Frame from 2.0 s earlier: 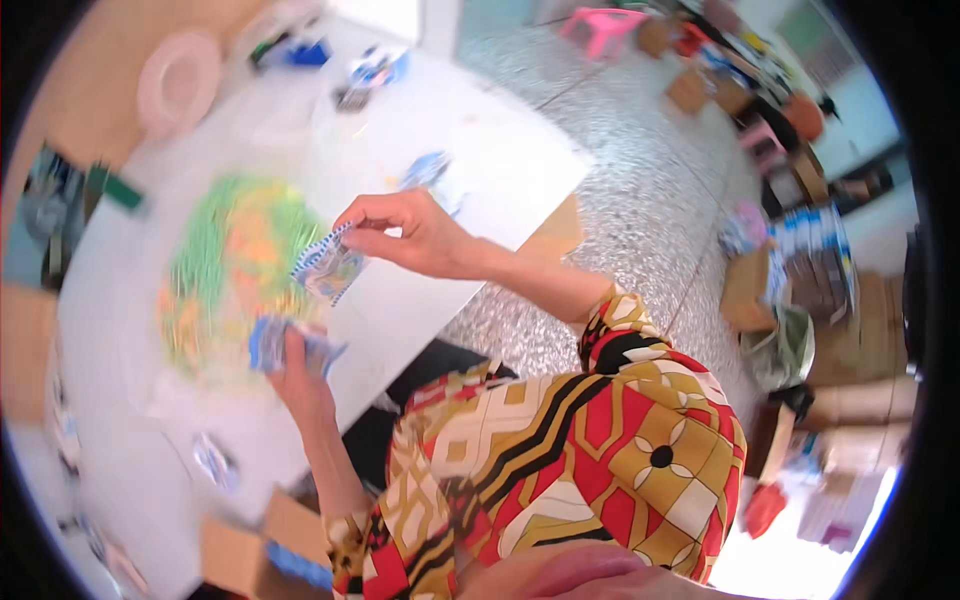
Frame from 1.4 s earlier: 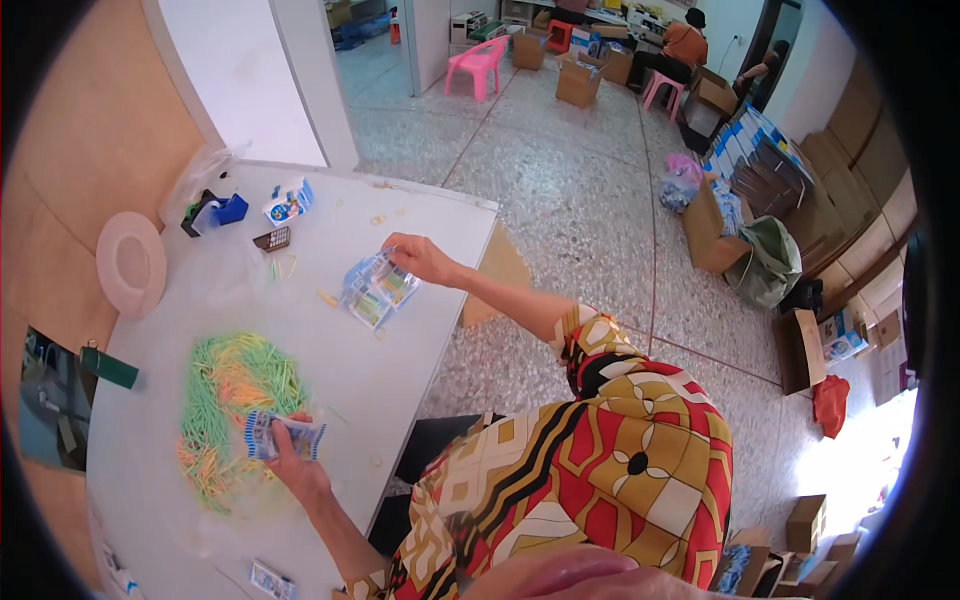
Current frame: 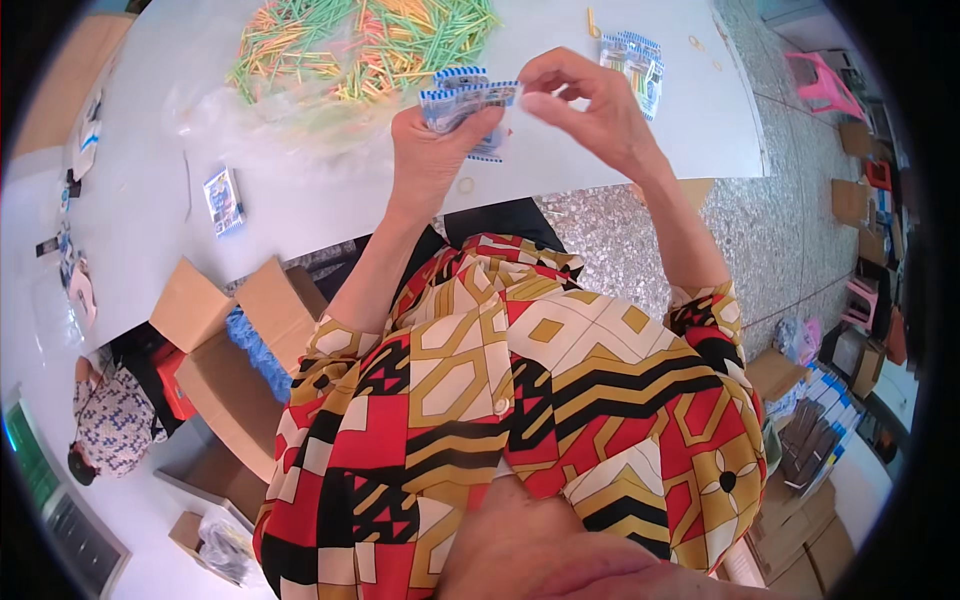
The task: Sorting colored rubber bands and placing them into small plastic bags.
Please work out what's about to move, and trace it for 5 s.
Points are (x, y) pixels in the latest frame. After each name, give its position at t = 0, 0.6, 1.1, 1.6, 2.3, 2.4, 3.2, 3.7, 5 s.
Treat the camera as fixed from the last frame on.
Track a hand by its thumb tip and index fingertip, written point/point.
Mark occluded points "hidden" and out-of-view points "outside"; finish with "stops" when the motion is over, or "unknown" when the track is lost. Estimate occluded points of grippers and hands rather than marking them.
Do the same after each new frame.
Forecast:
small blue-and-white plastic bag: (477, 114) (429, 138) (423, 135) (418, 152) (382, 144) (383, 144) (413, 147) (425, 141) (480, 116)
small blue-and-white plastic bag: (458, 99) (397, 144) (375, 147) (393, 160) (327, 164) (327, 164) (354, 162) (366, 151) (424, 117)
bunch of green and yellow sticks: hidden hidden hidden hidden hidden hidden (482, 34) outside (549, 50)
left hand: (489, 112)/(490, 103) (447, 152)/(446, 122) (431, 151)/(408, 116) (438, 164)/(427, 137) (389, 156)/(358, 127) (387, 157)/(357, 127) (416, 163)/(387, 128) (429, 160)/(397, 121) (485, 132)/(472, 102)
right hand: (533, 94)/(531, 77) (464, 111)/(459, 101) (465, 120)/(435, 88) (452, 152)/(440, 140) outside (524, 15)/(512, 3) (499, 45)/(472, 41) (517, 2)/(526, 13) (523, 61)/(518, 37)

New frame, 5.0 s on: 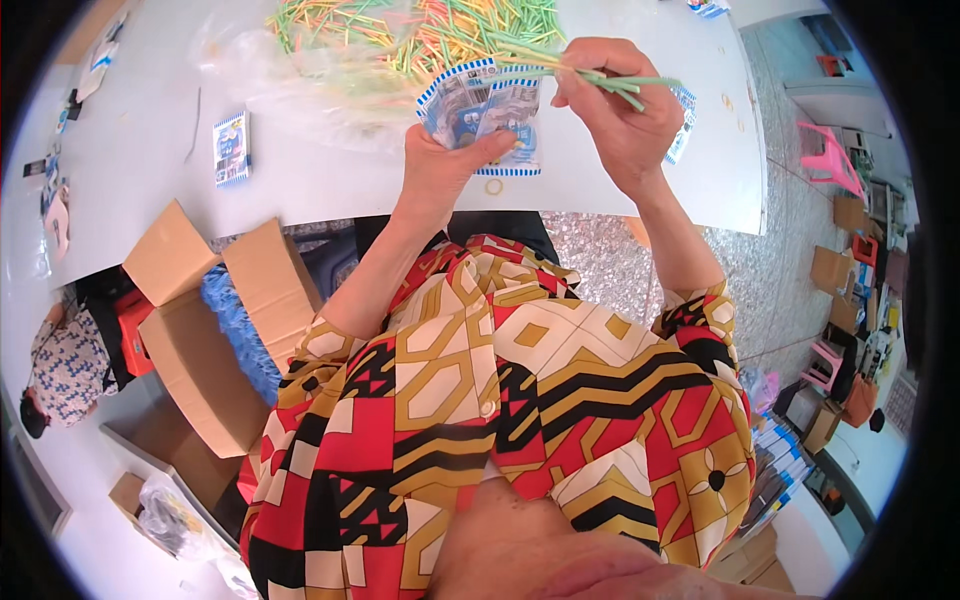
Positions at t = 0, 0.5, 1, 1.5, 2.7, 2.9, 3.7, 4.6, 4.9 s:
small blue-and-white plastic bag: (506, 120) (493, 122) (498, 124) (494, 116) (503, 102) (500, 104) (440, 90) (464, 113) (477, 123)
small blue-and-white plastic bag: (451, 109) (440, 107) (439, 110) (434, 98) (452, 97) (449, 98) (366, 87) (400, 110) (420, 115)
bunch of green and yellow sticks: (593, 76) (585, 56) (582, 57) (575, 64) (530, 56) (529, 58) (517, 122) (546, 109) (614, 55)
left hand: (508, 136)/(500, 105) (498, 127)/(489, 96) (497, 133)/(487, 97) (486, 120)/(478, 90) (500, 121)/(490, 83) (500, 124)/(491, 84) (432, 104)/(411, 67) (457, 126)/(446, 90) (474, 138)/(464, 98)
right hand: (565, 80)/(567, 58) (586, 57)/(579, 42) (583, 58)/(576, 47) (560, 61)/(563, 58) (528, 3)/(492, 28) (505, 37)/(479, 42) (539, 139)/(546, 108) (547, 118)/(546, 106) (612, 62)/(602, 46)

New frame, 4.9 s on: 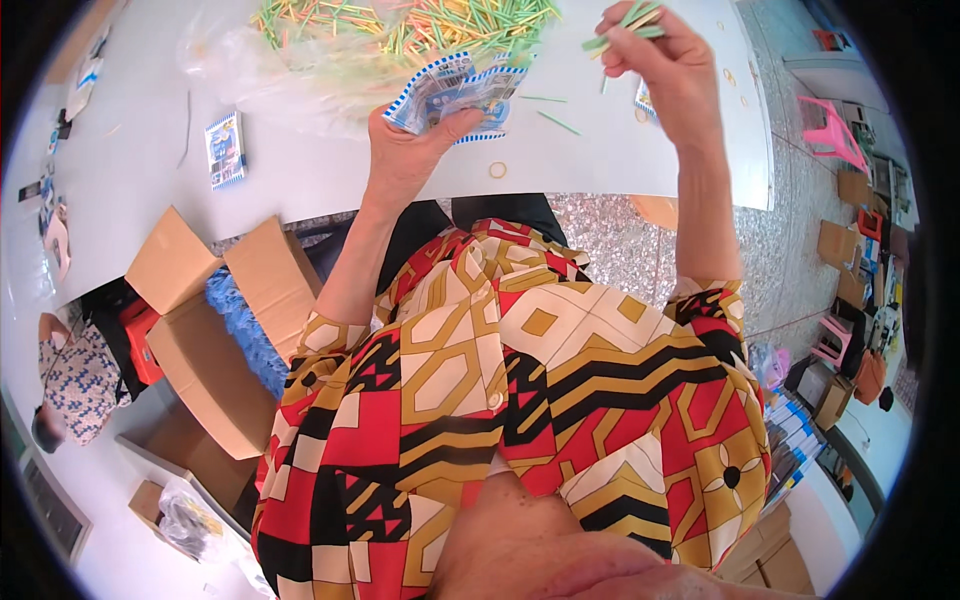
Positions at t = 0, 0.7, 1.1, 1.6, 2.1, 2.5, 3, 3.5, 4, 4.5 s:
small blue-and-white plastic bag: (483, 100) (497, 109) (502, 96) (496, 93) (491, 77) (529, 92) (664, 103) (677, 98) stops
small blue-and-white plastic bag: hidden hidden hidden hidden hidden (449, 78) (492, 102) (491, 102) (488, 113) (483, 116)
small blue-and-white plastic bag: (422, 97) (435, 106) (430, 97) (414, 90) (409, 75) (431, 72) (470, 86) (446, 111) (437, 114) (429, 109)
bunch of green and yellow sticks: (622, 30) (538, 46) (513, 50) (519, 53) (496, 93) (524, 109) (665, 109) hidden hidden hidden
left hand: (479, 118)/(467, 78) (489, 123)/(485, 91) (488, 117)/(482, 81) (482, 115)/(471, 73) (474, 102)/(455, 59) (492, 103)/(471, 62) (502, 103)/(509, 93) (504, 116)/(498, 94) (485, 123)/(482, 109) (478, 124)/(469, 106)
right hand: (620, 37)/(608, 22) (533, 70)/(527, 48) (527, 49)/(497, 4) (535, 42)/(519, 25) (544, 55)/outside (537, 99)/(524, 72) (669, 103)/(670, 98) (525, 89)/(520, 67) (507, 94)/(505, 84) (525, 100)/(506, 64)

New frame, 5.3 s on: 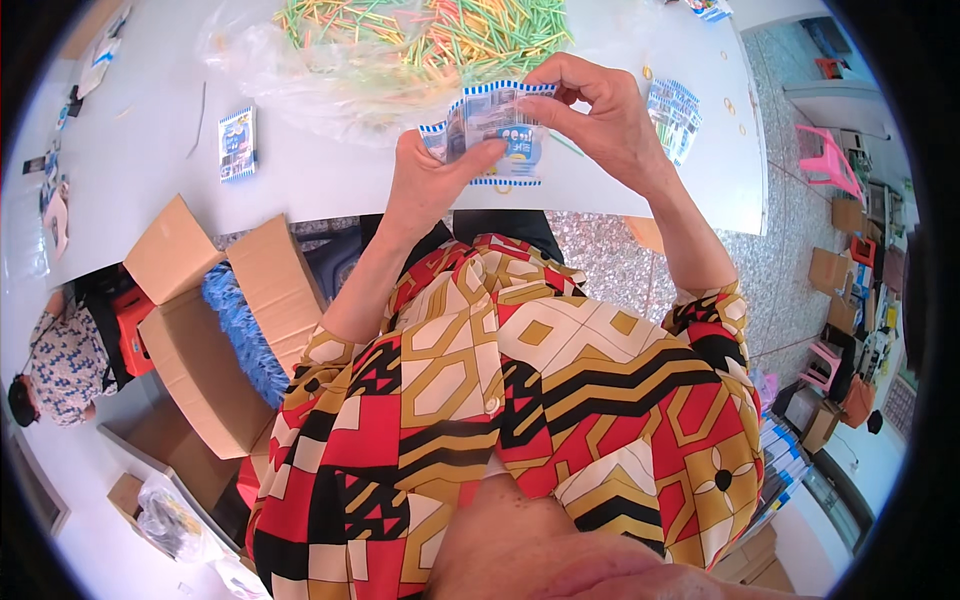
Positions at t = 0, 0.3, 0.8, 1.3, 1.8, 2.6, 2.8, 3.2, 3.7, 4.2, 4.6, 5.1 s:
small blue-and-white plastic bag: (502, 133) (494, 133) (496, 152) (511, 150) (521, 113) (512, 104) (523, 95) (512, 115) (472, 134) (458, 156) (469, 162) (467, 155)
small blue-and-white plastic bag: (446, 139) (436, 124) (443, 126) (455, 112) (482, 91) (470, 82) (477, 81) (469, 105) (424, 133) (406, 159) (415, 161) (413, 155)
left hand: (498, 147)/(498, 126) (488, 140)/(481, 123) (494, 153)/(484, 122) (493, 141)/(483, 91) (502, 119)/(508, 73) (501, 107)/(495, 66) (520, 111)/(506, 70) (514, 127)/(509, 105) (474, 147)/(464, 121) (461, 171)/(439, 128) (472, 177)/(453, 134) (472, 170)/(455, 134)
right hand: (524, 109)/(526, 98) (529, 109)/(525, 75) (526, 119)/(518, 107) (559, 109)/(566, 101) (558, 99)/(570, 88) (549, 83)/(535, 55) (565, 85)/(556, 51) (550, 111)/(546, 89) (549, 67)/(540, 52) (582, 59)/(566, 35) (572, 58)/(554, 43) (571, 41)/(567, 31)

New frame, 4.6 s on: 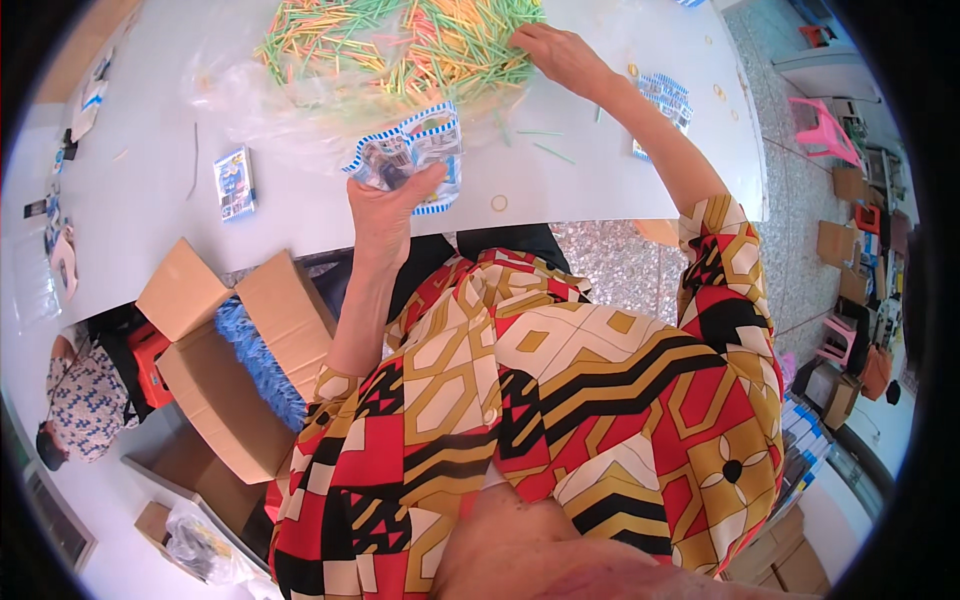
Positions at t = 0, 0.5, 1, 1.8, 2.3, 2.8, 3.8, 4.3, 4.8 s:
small blue-and-white plastic bag: (434, 156) (432, 148) (439, 130) (458, 128) (458, 127) (453, 136) (439, 123) (437, 128) (445, 132)
small blue-and-white plastic bag: (382, 162) (379, 156) (388, 141) (408, 135) (414, 129) (421, 136) (387, 134) (390, 135) (399, 136)
bunch of green and yellow sticks: hidden (526, 31) (534, 71) (551, 58) (540, 103) (493, 80) (447, 137) (448, 142) hidden
few green sticks: (547, 147) (547, 147) (547, 147) (547, 147) (547, 147) (547, 147) (521, 135) (503, 99) (490, 99)
left hand: (437, 169)/(415, 132) (436, 163)/(417, 132) (442, 150)/(424, 120) (458, 146)/(446, 118) (463, 141)/(453, 123) (464, 148)/(458, 132) (442, 142)/(428, 113) (442, 145)/(431, 117) (450, 146)/(440, 122)
right hand: (532, 52)/(512, 40) (528, 35)/(522, 27) (523, 80)/(525, 73) (534, 69)/(537, 63) (505, 90)/(491, 78) (479, 105)/(468, 96) (538, 134)/(529, 123) (506, 116)/(499, 102) (493, 110)/(503, 110)

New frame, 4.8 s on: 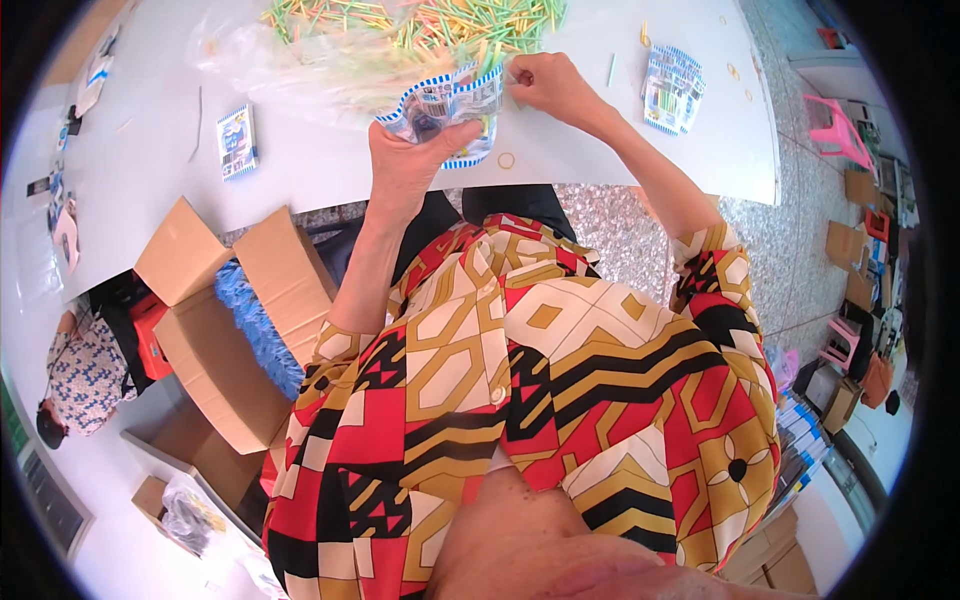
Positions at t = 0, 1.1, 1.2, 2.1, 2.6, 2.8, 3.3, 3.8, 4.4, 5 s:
small blue-and-white plastic bag: (471, 117) (470, 110) (471, 110) (659, 95) (673, 78) stops
small blue-and-white plastic bag: (418, 112) (421, 108) (422, 107) (464, 103) (465, 101) (472, 101) (479, 114) (498, 91) (460, 91) (465, 96)
few green sticks: (513, 75) (496, 49) (495, 51) hidden hidden hidden hidden hidden hidden hidden
left hand: (472, 126)/(462, 100) (473, 120)/(463, 91) (474, 122)/(462, 88) (464, 91)/(488, 92) (488, 108)/(493, 112) (492, 114)/(490, 110) (488, 129)/(480, 127) (490, 117)/(476, 122) (477, 100)/(471, 96) (481, 106)/(478, 100)
right hand: (515, 86)/(525, 87) (510, 49)/(512, 43) (515, 47)/(510, 39) (682, 84)/(678, 76) (574, 74)/(573, 43) (506, 105)/(504, 83) (512, 107)/(509, 95) (521, 104)/(513, 92) outside (569, 8)/outside

